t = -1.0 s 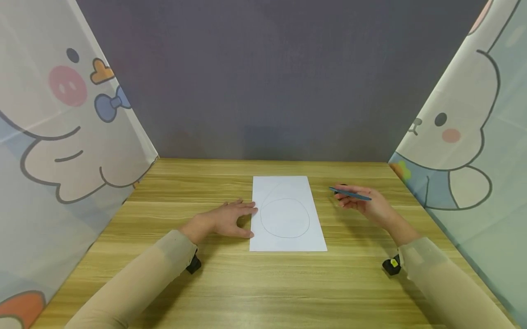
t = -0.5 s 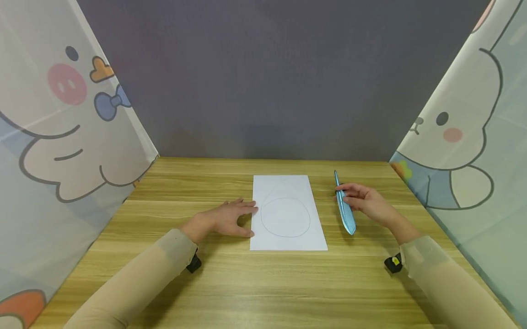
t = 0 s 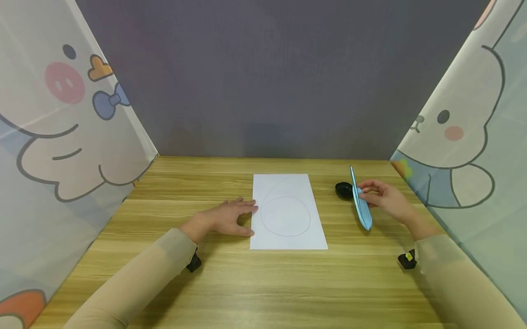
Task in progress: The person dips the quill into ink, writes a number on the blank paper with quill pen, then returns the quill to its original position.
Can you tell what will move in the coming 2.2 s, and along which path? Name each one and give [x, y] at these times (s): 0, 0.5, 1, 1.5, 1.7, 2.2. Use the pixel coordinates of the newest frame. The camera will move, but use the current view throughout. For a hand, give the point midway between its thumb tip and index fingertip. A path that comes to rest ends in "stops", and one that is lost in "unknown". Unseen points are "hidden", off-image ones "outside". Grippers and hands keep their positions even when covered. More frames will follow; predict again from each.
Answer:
blue feather quill pen: [361, 203] [378, 208] [375, 210] [374, 211] [374, 212] hidden
right hand: [363, 193] [380, 199] [376, 203] stops

